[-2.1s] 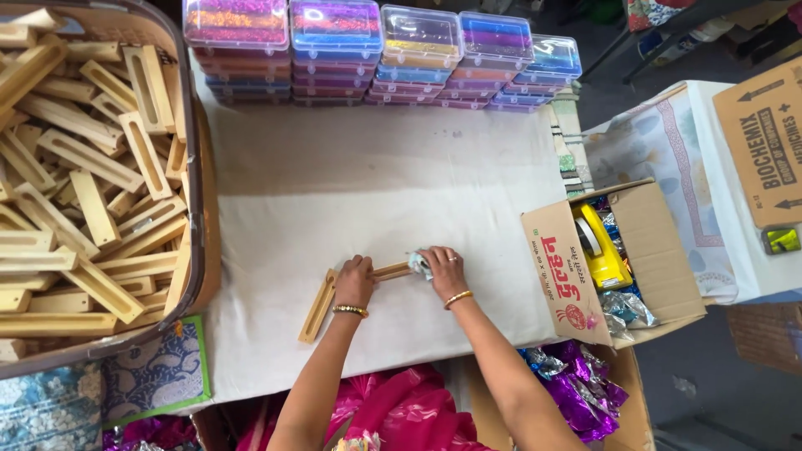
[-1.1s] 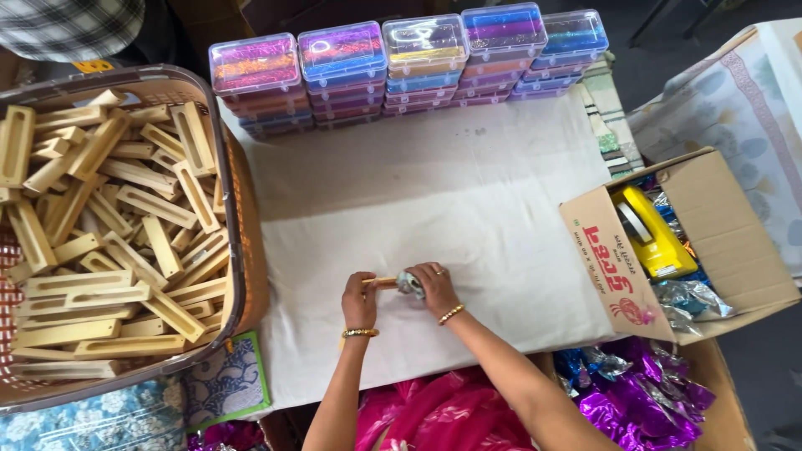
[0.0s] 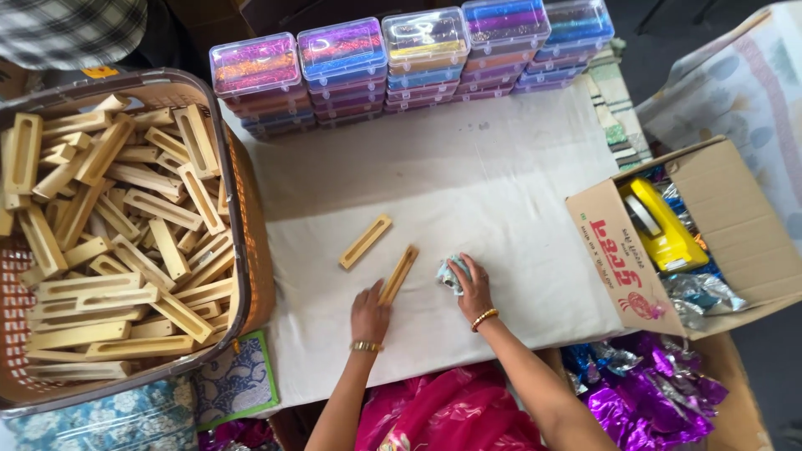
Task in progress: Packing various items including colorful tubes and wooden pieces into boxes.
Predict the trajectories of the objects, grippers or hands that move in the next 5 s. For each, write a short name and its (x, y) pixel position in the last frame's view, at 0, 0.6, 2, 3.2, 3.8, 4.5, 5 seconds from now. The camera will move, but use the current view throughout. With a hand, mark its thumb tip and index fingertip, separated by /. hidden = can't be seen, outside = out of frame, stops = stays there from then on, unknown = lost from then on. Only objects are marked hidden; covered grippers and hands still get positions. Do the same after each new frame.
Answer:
slotted wooden holder with metal stud: (397, 276) (412, 272) (422, 269) (421, 275) (420, 262) (402, 276) (407, 279)
light blue patterned wiping cloth: (450, 274) (423, 262) (446, 267) (445, 264) (426, 252) (432, 276) (406, 274)
left hand: (386, 303)/(381, 283) (402, 276)/(404, 266) (404, 276)/(397, 273) (404, 282)/(397, 279) (422, 265)/(419, 258) (383, 272)/(380, 265) (403, 272)/(404, 247)
right hand: (462, 284)/(451, 258) (433, 259)/(422, 247) (449, 270)/(441, 259) (451, 265)/(440, 253) (433, 247)/(426, 238) (435, 273)/(429, 263) (416, 266)/(405, 255)

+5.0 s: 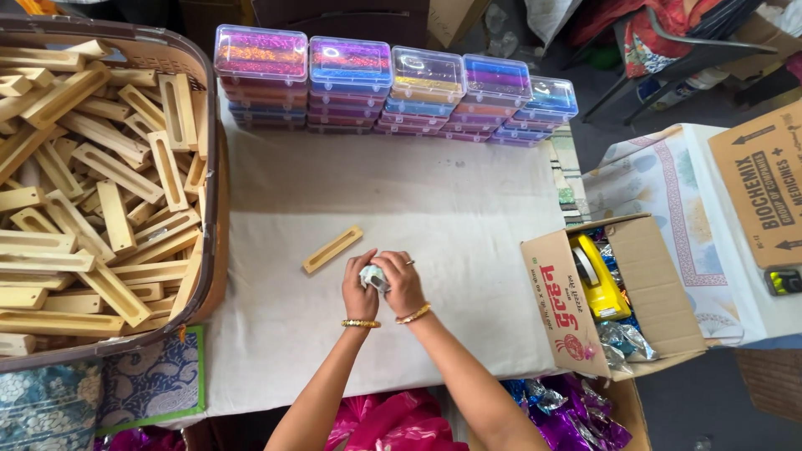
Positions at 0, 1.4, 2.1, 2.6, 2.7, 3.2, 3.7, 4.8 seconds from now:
slotted wooden holder with metal stud: (372, 283) (391, 278) (387, 279) (392, 279) (381, 284) (391, 280) stops
light blue patterned wiping cloth: (373, 278) (367, 283) (385, 279) (378, 282) (404, 272) (385, 279) stops
left hand: (368, 276)/(374, 252) (352, 296)/(354, 284) (357, 296)/(354, 286) (359, 295)/(355, 285) (364, 296)/(356, 285) (359, 295)/(355, 286) (358, 291)/(356, 286) (367, 296)/(359, 287)
right hand: (384, 271)/(376, 258) (380, 296)/(362, 272) (393, 297)/(376, 275) (390, 291)/(374, 273) (410, 285)/(393, 267) (394, 291)/(379, 273) (372, 301)/(362, 277) (388, 288)/(376, 270)

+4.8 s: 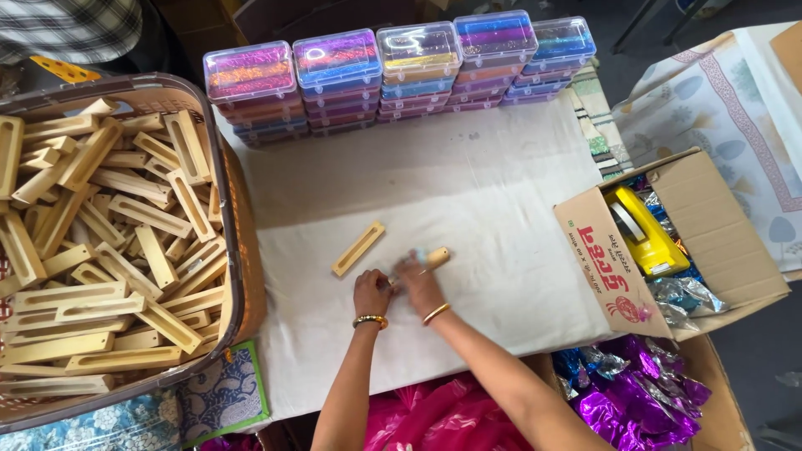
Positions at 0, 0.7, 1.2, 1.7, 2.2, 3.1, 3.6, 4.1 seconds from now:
slotted wooden holder with metal stud: (420, 268) (420, 266) (417, 269) (419, 271) (416, 269) (412, 273) (415, 274) (407, 284)
light blue patterned wiping cloth: (405, 268) (402, 268) (401, 268) (457, 255) (459, 270) (413, 280) (403, 289) (419, 272)
right hand: (414, 278)/(398, 264) (402, 287)/(391, 273) (407, 277)/(395, 266) (456, 268)/(452, 245) (450, 289)/(457, 266) (416, 281)/(409, 274) (412, 289)/(405, 282) (426, 276)/(407, 263)

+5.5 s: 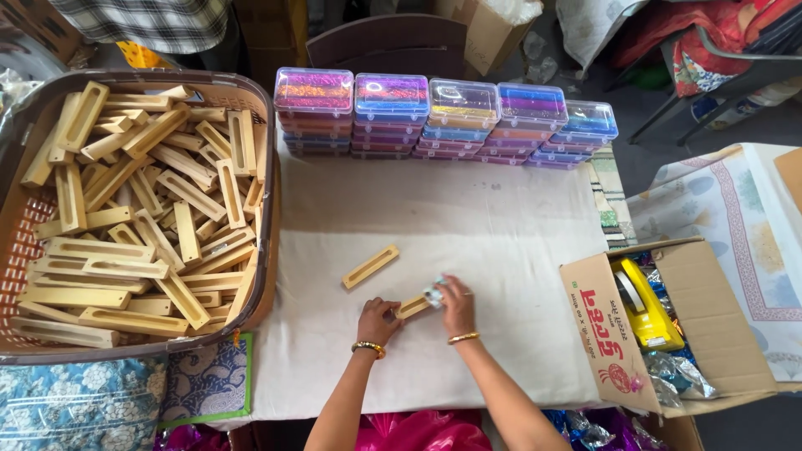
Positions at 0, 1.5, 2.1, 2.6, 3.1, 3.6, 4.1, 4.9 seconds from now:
slotted wooden holder: (370, 266) (370, 266) (370, 266) (370, 266) (370, 266) (370, 266) (370, 266) (392, 290)
slotted wooden holder with metal stud: (416, 304) (423, 306) (416, 302) (411, 297) (412, 293) (414, 291) (418, 288) (458, 254)
light blue patterned wiping cloth: (436, 293) (447, 295) (439, 297) (434, 310) (402, 320) (397, 313) (400, 306) (382, 303)
left hand: (400, 321)/(397, 306) (405, 321)/(401, 307) (403, 314)/(399, 300) (409, 311)/(397, 278) (390, 325)/(392, 309) (382, 320)/(389, 308) (381, 315)/(379, 305) (373, 318)/(372, 301)
right hand: (439, 300)/(431, 288) (451, 300)/(444, 287) (447, 300)/(440, 280) (441, 322)/(438, 297) (413, 314)/(405, 305) (409, 317)/(399, 304) (414, 310)/(394, 298) (393, 298)/(388, 291)

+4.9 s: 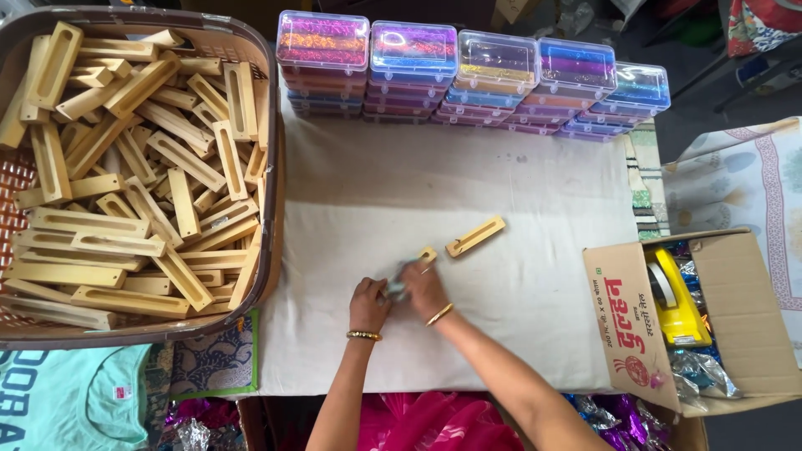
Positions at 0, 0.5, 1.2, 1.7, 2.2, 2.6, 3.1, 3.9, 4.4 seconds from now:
light blue patterned wiping cloth: (397, 284) (391, 293) (416, 267) (421, 264) (425, 264) (411, 272) (418, 267) (420, 278) (445, 265)
right hand: (409, 280)/(404, 273) (401, 292)/(399, 287) (421, 281)/(407, 258) (429, 277)/(413, 257) (430, 276)/(419, 253) (422, 285)/(406, 263) (428, 279)/(415, 257) (427, 289)/(417, 267) (449, 273)/(443, 260)

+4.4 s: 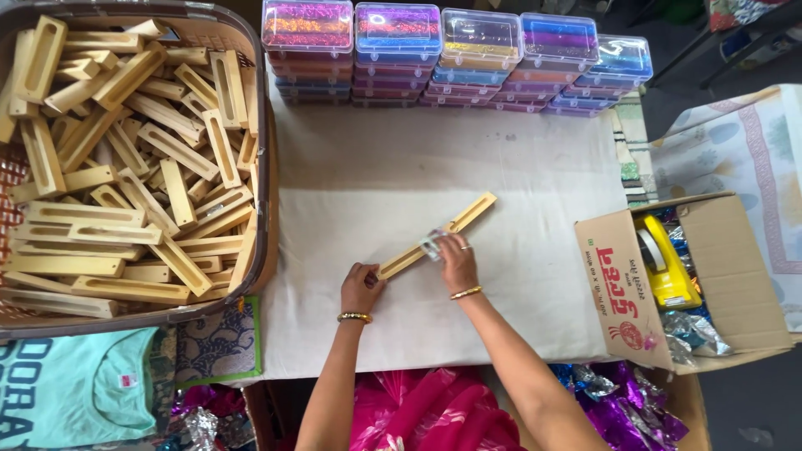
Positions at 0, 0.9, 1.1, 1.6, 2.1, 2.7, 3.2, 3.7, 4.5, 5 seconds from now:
slotted wooden holder: (403, 261) (402, 263) (402, 268) (396, 258) (387, 256) (374, 275) (391, 264) (381, 270) stops
light blue patterned wiping cloth: (434, 244) (387, 283) (399, 279) (406, 269) (402, 280) (400, 266) (442, 242) (429, 262) (422, 270) (406, 284)
left hand: (384, 281)/(378, 268) (381, 294)/(378, 280) (383, 292)/(378, 282) (393, 290)/(385, 283) (366, 259)/(380, 232) (364, 272)/(366, 264) (376, 282)/(368, 263) (383, 265)/(410, 260) (413, 280)/(408, 268) (408, 287)/(398, 274)
right hand: (438, 252)/(432, 240) (402, 283)/(393, 272) (406, 282)/(398, 270) (412, 280)/(403, 261) (408, 292)/(397, 272) (378, 282)/(369, 271) (450, 250)/(447, 228) (455, 251)/(449, 248) (439, 269)/(437, 247) (412, 307)/(404, 272)

